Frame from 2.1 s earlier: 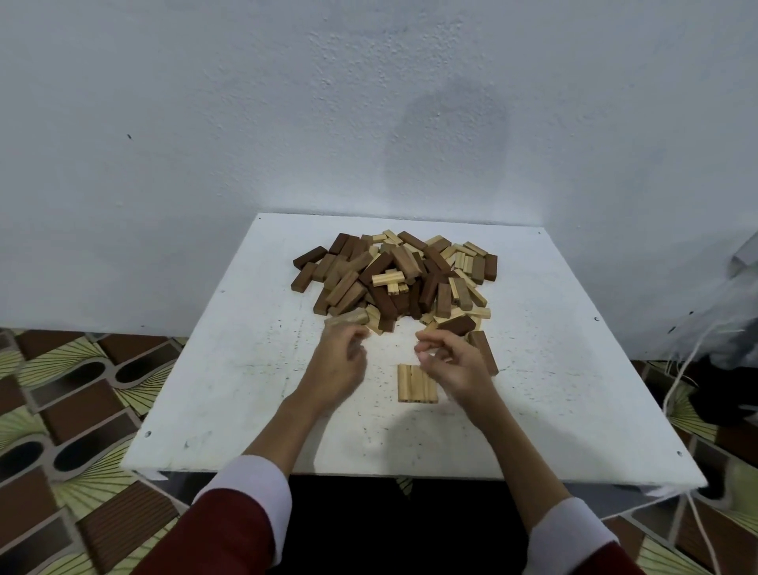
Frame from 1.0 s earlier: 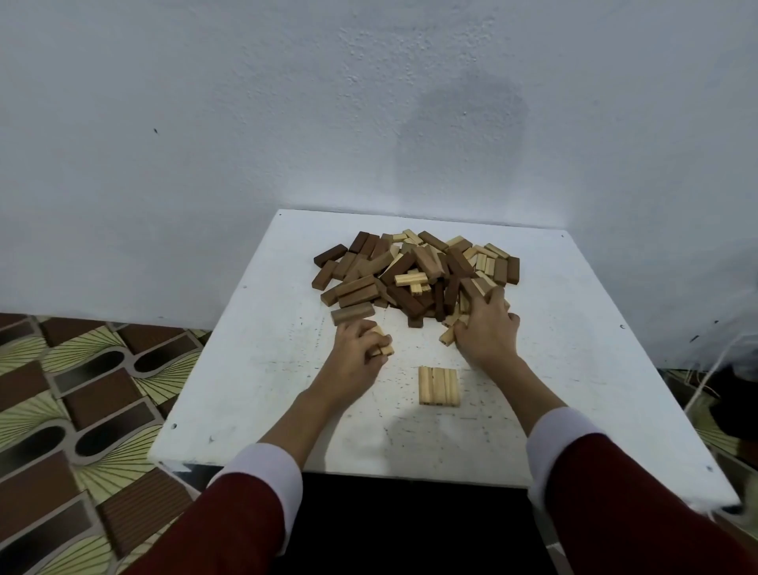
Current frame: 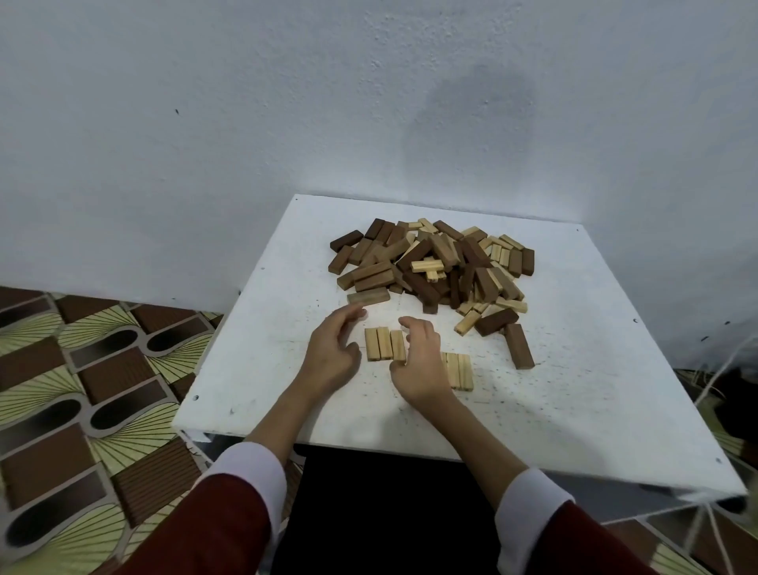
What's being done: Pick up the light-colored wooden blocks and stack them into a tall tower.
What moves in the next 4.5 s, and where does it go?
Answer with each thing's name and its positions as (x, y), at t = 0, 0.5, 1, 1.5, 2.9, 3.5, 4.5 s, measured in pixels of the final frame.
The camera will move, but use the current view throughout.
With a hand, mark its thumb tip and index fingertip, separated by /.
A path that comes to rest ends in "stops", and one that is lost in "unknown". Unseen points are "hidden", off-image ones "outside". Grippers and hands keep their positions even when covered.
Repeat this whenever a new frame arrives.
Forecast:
set of three light wooden blocks: (385, 344) (380, 344) (378, 344) (378, 344) (378, 344) (432, 343) (454, 367)
left hand: (349, 349)/(361, 308) (380, 357)/(380, 311) (382, 358)/(374, 309) (384, 359)/(375, 310) (382, 357)/(373, 312) (440, 360)/(423, 294) (454, 389)/(443, 318)
right hand: (400, 362)/(399, 317) (392, 356)/(386, 308) (406, 364)/(403, 316) (403, 363)/(399, 320) (408, 357)/(401, 322) (435, 368)/(444, 312) (454, 390)/(462, 330)

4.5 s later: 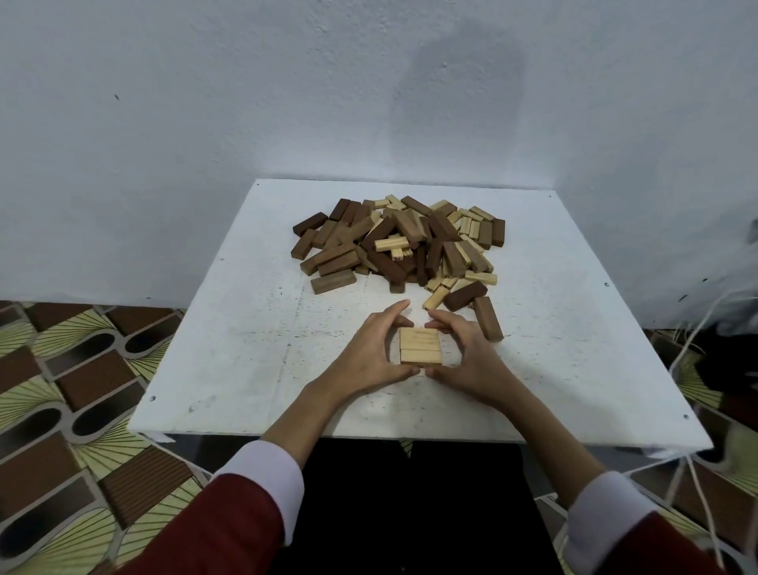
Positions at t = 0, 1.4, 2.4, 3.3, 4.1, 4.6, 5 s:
left hand: (422, 367)/(408, 296) (421, 365)/(394, 310) (413, 359)/(393, 310) (413, 362)/(395, 310) (411, 359)/(394, 311) (411, 358)/(394, 310) (385, 338)/(385, 309)
right hand: (423, 369)/(429, 307) (424, 369)/(443, 318) (432, 364)/(442, 318) (439, 367)/(443, 318) (440, 364)/(443, 317) (440, 362)/(442, 318) (461, 331)/(457, 308)

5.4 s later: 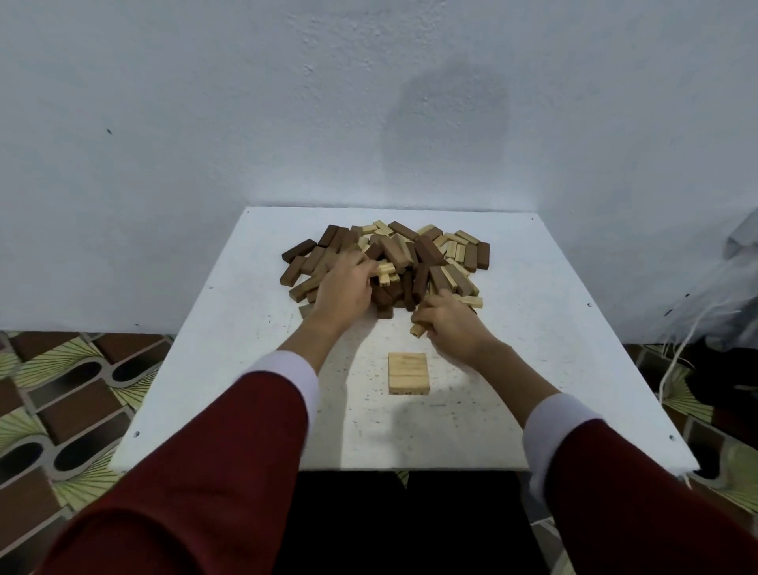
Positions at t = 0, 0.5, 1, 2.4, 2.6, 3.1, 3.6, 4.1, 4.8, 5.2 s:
set of three light wooden blocks: hidden hidden (333, 313) (324, 353) (325, 354) (325, 361) (325, 361) (325, 363) (359, 349) (411, 368)
left hand: (363, 274)/(375, 260) (357, 272)/(365, 241) (346, 330)/(334, 293) (321, 371)/(315, 320) (324, 374)/(319, 319) (324, 381)/(322, 318) (320, 383)/(321, 316) (321, 383)/(321, 318) (355, 373)/(350, 300) (413, 388)/(405, 314)
right hand: (429, 322)/(412, 316) (402, 270)/(399, 258) (361, 284)/(375, 282) (354, 369)/(343, 336) (335, 375)/(344, 323) (331, 376)/(342, 327) (328, 375)/(339, 324) (326, 376)/(337, 324) (362, 366)/(368, 305) (415, 385)/(418, 323)

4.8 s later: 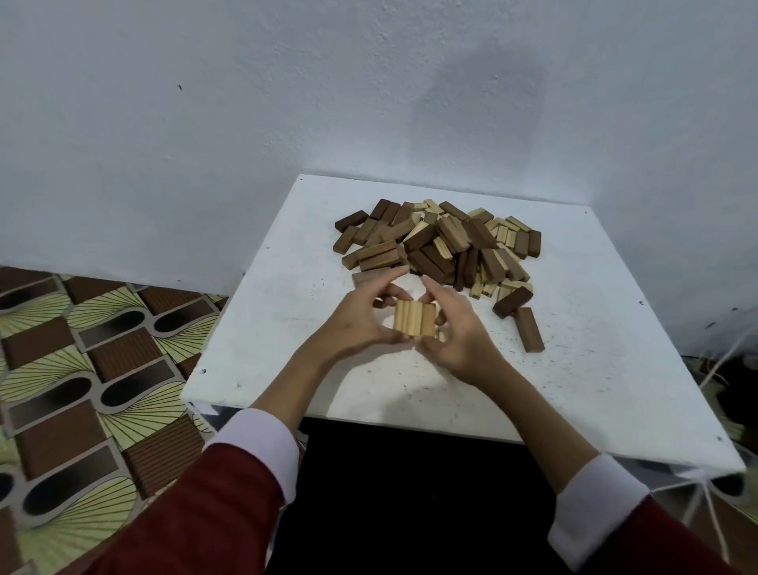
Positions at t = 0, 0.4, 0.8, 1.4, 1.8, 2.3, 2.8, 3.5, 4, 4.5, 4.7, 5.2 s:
set of three light wooden blocks: (415, 318) (462, 343) stops
left hand: (410, 340)/(410, 269) (463, 361)/(461, 290) (459, 360)/(458, 294) (457, 366)/(447, 299) (462, 366)/(450, 301) (464, 363)/(449, 299) (463, 362)/(447, 298) (461, 365)/(447, 300) (450, 363)/(441, 301) (464, 370)/(425, 296) (463, 367)/(430, 304) (461, 366)/(432, 309)
right hand: (416, 334)/(427, 277) (464, 359)/(473, 300) (462, 357)/(472, 300) (460, 369)/(478, 303) (459, 367)/(479, 305) (459, 364)/(476, 305) (459, 363)/(472, 304) (457, 365)/(475, 301) (461, 365)/(475, 302) (456, 369)/(492, 313) (457, 366)/(484, 315) (459, 365)/(480, 318)

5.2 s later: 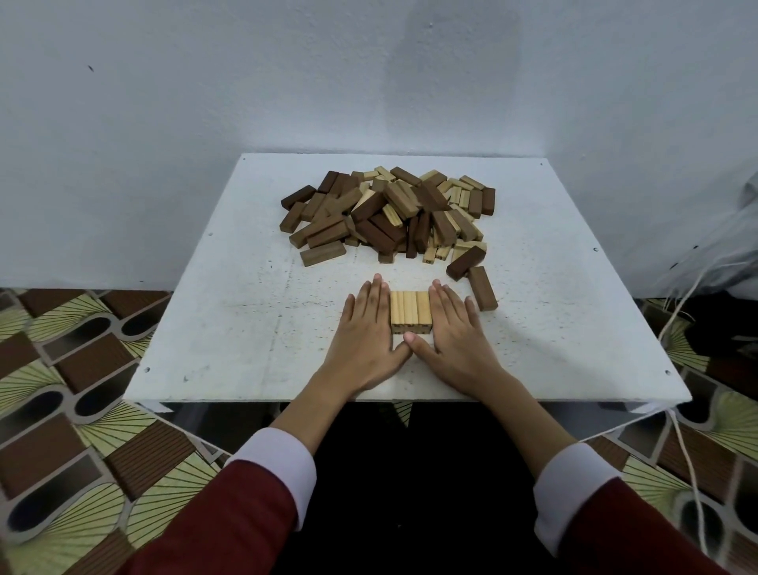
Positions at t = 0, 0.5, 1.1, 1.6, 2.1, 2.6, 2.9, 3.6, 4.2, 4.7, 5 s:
set of three light wooden blocks: hidden hidden hidden hidden (424, 262) (415, 266) (407, 249) (317, 291) (326, 293) (329, 298) (332, 297)
left hand: (412, 332)/(383, 278) (380, 316)/(368, 269) (424, 248)/(431, 248) (433, 258)/(435, 255) (409, 263)/(411, 268) (402, 266)/(411, 257) (401, 266)/(418, 229) (310, 300)/(306, 259) (342, 313)/(308, 263) (333, 313)/(318, 253) (333, 313)/(315, 256)
right hand: (408, 331)/(432, 282) (446, 292)/(446, 272) (484, 252)/(470, 246) (455, 296)/(454, 282) (442, 275)/(443, 258) (439, 276)/(439, 255) (442, 266)/(448, 245) (331, 310)/(332, 276) (354, 316)/(348, 268) (355, 319)/(355, 276) (352, 317)/(355, 278)

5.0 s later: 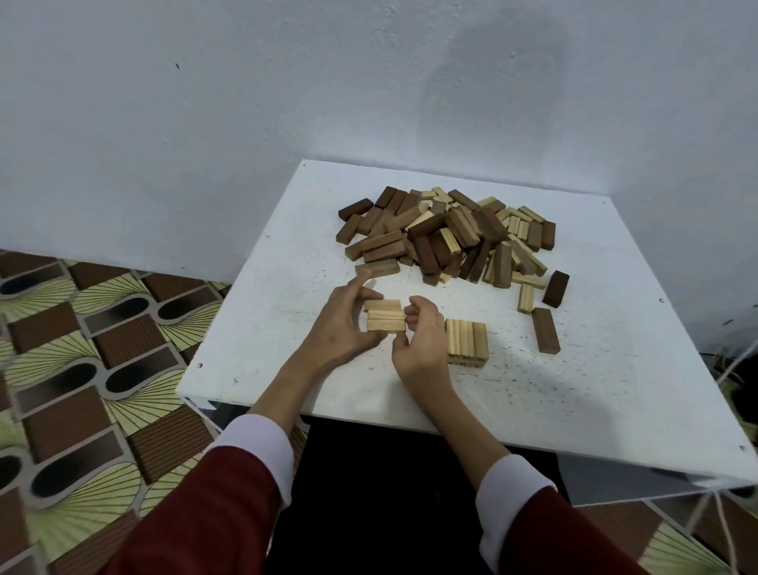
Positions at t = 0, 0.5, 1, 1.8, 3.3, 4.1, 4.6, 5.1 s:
set of three light wooden blocks: (385, 315) (385, 315) (386, 315) (406, 291) (470, 335) stops
left hand: (385, 332)/(374, 273) (384, 333)/(374, 272) (386, 335)/(374, 273) (405, 314)/(393, 254) (470, 361)/(462, 289) (459, 316)/(446, 294) (449, 361)/(431, 297) (446, 361)/(437, 303)
right hand: (403, 339)/(410, 300) (404, 338)/(409, 301) (404, 338)/(408, 301) (415, 313)/(421, 258) (463, 357)/(471, 299) (483, 334)/(492, 301) (466, 352)/(494, 308) (465, 349)/(490, 310)

